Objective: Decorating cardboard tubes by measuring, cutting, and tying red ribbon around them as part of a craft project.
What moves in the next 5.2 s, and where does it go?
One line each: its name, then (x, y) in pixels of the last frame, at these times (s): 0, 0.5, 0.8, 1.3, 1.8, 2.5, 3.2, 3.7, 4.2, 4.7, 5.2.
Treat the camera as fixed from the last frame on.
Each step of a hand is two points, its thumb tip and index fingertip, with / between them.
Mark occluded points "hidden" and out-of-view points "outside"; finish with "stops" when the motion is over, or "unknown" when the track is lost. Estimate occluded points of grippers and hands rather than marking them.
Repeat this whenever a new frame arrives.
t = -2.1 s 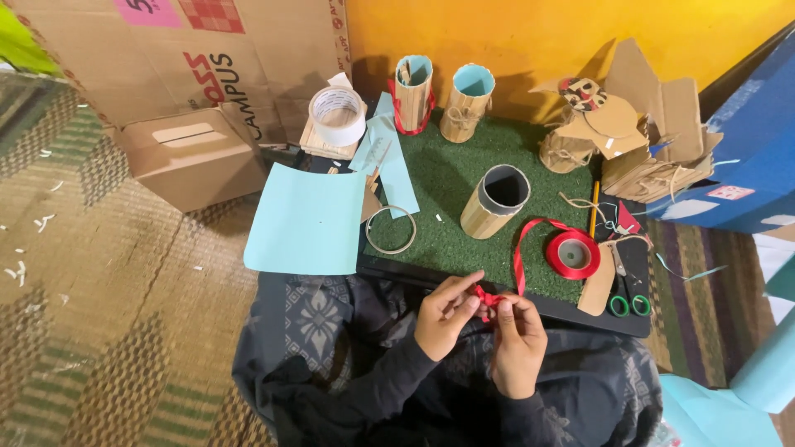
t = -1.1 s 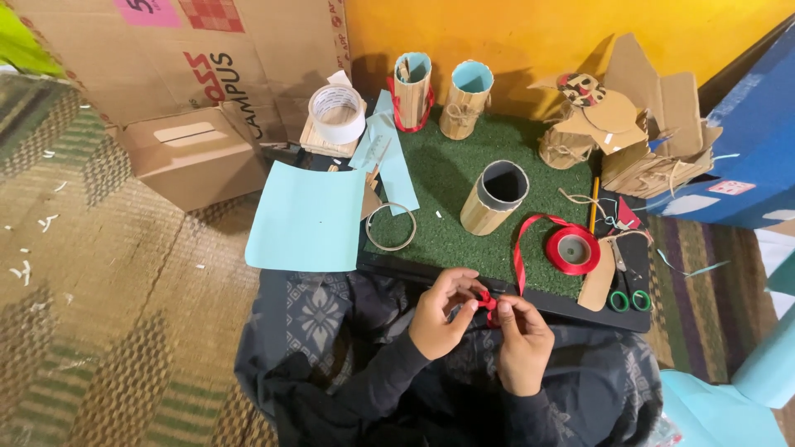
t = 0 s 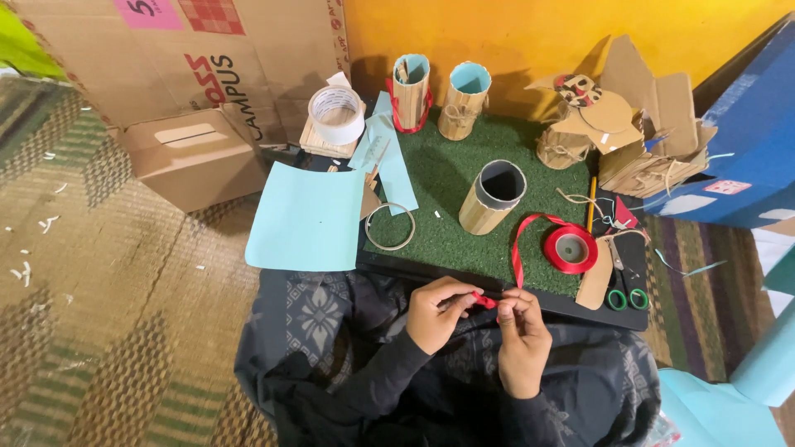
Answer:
length of red ribbon: (487, 302) (488, 303) (485, 304) (485, 307) (485, 320) (483, 298) (479, 297) (480, 298) (471, 295) (482, 304) (485, 308)
left hand: (474, 300)/(478, 293) (463, 298)/(470, 294) (461, 296)/(467, 293) (460, 296)/(466, 295) (445, 280)/(463, 261) (479, 307)/(482, 301) (473, 303)/(476, 293) (473, 302)/(478, 292) (467, 294)/(474, 287) (475, 312)/(483, 300) (479, 320)/(475, 316)
right hand: (501, 309)/(499, 305) (504, 309)/(504, 307) (504, 311)/(504, 308) (504, 314)/(505, 312) (507, 315)/(504, 315) (490, 319)/(498, 314) (483, 321)/(483, 314) (484, 318)/(481, 313) (481, 320)/(478, 315) (496, 316)/(498, 304) (486, 319)/(485, 315)

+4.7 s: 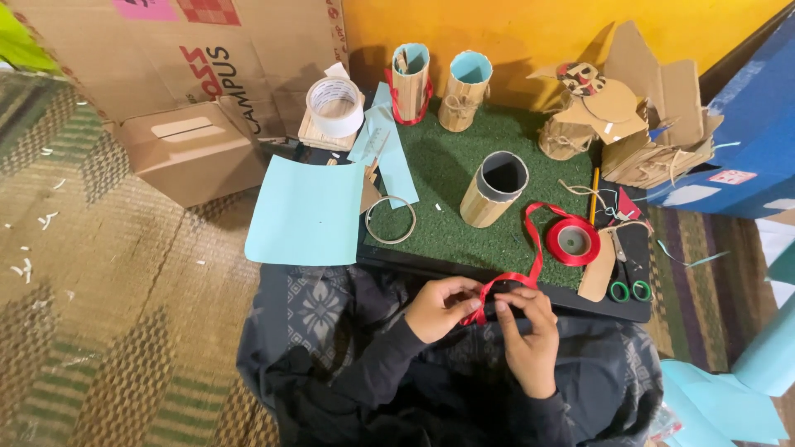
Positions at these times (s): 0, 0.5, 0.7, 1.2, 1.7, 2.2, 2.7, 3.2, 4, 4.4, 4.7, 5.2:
length of red ribbon: (482, 298) (485, 301) (485, 304) (486, 304) (495, 305) (493, 304) (486, 300) (489, 297) (492, 299) (484, 284) stops
left hand: (475, 306)/(483, 294) (479, 313)/(475, 309) (477, 314)/(473, 311) (476, 315)/(474, 314) (474, 314)/(473, 313) (476, 314)/(473, 312) (477, 309)/(471, 311) (477, 307)/(473, 308) (478, 310)/(481, 304) (453, 289)/(458, 283) (455, 286)/(466, 278) (460, 293)/(464, 278)
right hand: (496, 309)/(498, 298) (486, 313)/(485, 308) (489, 311)/(485, 307) (494, 304)/(495, 288) (521, 302)/(534, 292) (508, 306)/(526, 290) (489, 314)/(491, 304) (496, 306)/(486, 298) (494, 310)/(491, 302) (612, 304)/(613, 299) (625, 298)/(640, 292) (624, 295)/(644, 284)

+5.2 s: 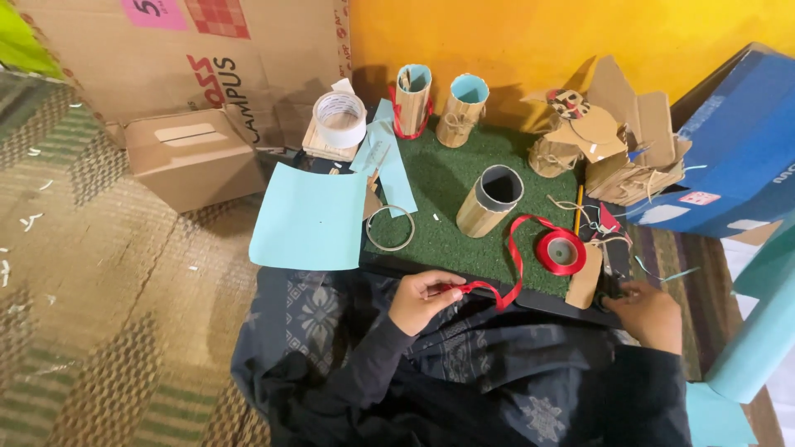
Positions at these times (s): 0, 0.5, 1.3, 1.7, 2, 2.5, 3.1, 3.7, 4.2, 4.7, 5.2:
length of red ribbon: (476, 286) (478, 289) (481, 302) (487, 308) (480, 292) (477, 312) (485, 316) (476, 320) (473, 320) (479, 312) (503, 270)
green-handled scissors: (610, 279) (588, 320) (561, 292) (531, 291) (536, 314) (498, 347) (495, 355) (501, 354) (498, 354) (518, 338) (543, 274)
brown and red cardboard tag: (584, 277) (619, 290) (626, 296) stops
left hand: (457, 298)/(461, 284) (462, 302)/(466, 287) (430, 304)/(438, 288) (463, 304)/(470, 286) (466, 298)/(474, 296) (465, 313)/(469, 313) (476, 327)/(501, 297) (486, 333)/(488, 332) (479, 334)/(473, 334) (484, 326)/(489, 323) (510, 260)/(501, 231)
right hand: (607, 302)/(624, 292) (582, 346)/(587, 307) (543, 304)/(562, 288) (510, 314)/(530, 289) (517, 341)/(532, 310) (505, 373)/(491, 359) (496, 383)/(493, 371) (511, 384)/(492, 362) (505, 385)/(486, 363) (533, 369)/(504, 335) (527, 300)/(552, 282)

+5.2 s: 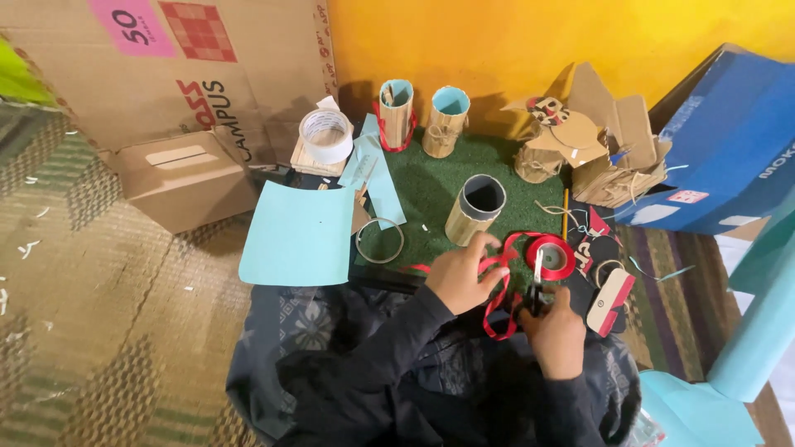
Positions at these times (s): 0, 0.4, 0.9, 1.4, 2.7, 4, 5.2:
length of red ribbon: (494, 283) (483, 300) (484, 325) (466, 341) (492, 329) (472, 323) (476, 331)
green-handled scissors: (537, 286) (526, 274) stops
left hand: (501, 273)/(491, 244) (473, 296)/(478, 286) (466, 317)/(464, 315) (449, 329)/(442, 331) (485, 340)/(486, 333) (452, 324)/(471, 307) (466, 320)/(470, 321)
right hand: (522, 312)/(547, 293) (494, 306)/(479, 270) (503, 336)/(474, 287) (487, 342)/(478, 356) (500, 340)/(500, 327) (464, 342)/(469, 317) (472, 339)/(461, 329)

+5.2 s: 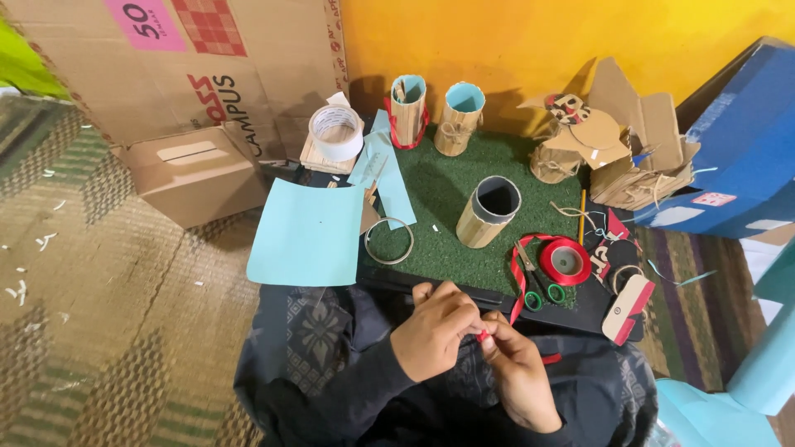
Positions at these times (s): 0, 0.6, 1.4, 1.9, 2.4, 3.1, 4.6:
length of red ribbon: (483, 335) (493, 336) (490, 326) (481, 322) (473, 318) (487, 318) (470, 322)
left hand: (473, 325)/(478, 327) (484, 345)/(475, 334) (478, 334)/(463, 322) (468, 325)/(449, 306) (465, 322)/(457, 295) (464, 319)/(466, 314) (461, 322)/(459, 318)
right hand: (478, 342)/(468, 332) (491, 345)/(488, 338) (501, 335)/(504, 329) (484, 335)/(486, 327) (484, 329)/(477, 320) (484, 324)/(481, 314) (477, 323)/(472, 321)

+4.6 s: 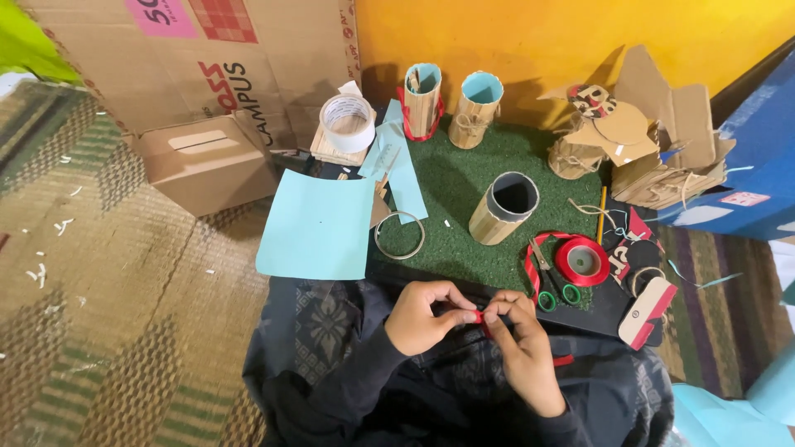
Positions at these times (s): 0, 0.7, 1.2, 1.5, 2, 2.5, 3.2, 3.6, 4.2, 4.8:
length of red ribbon: (481, 318) (484, 309) (487, 303) (490, 306) (485, 311) (485, 313) (495, 301) (492, 309) (492, 299) (479, 294)
left hand: (471, 318)/(469, 314) (473, 309)/(471, 311) (474, 308)/(477, 305) (477, 306)/(477, 305) (475, 308)/(477, 304) (469, 315)/(469, 313) (481, 308)/(474, 292) (478, 313)/(475, 314) (473, 305)/(476, 302) (472, 300)/(467, 297)
right hand: (488, 319)/(483, 317) (493, 311)/(489, 310) (496, 304)/(491, 306) (481, 314)/(487, 305) (491, 309)/(489, 302) (502, 304)/(495, 309) (501, 305)/(501, 303) (502, 306)/(501, 308) (498, 309)/(493, 302) (492, 316)/(491, 295)

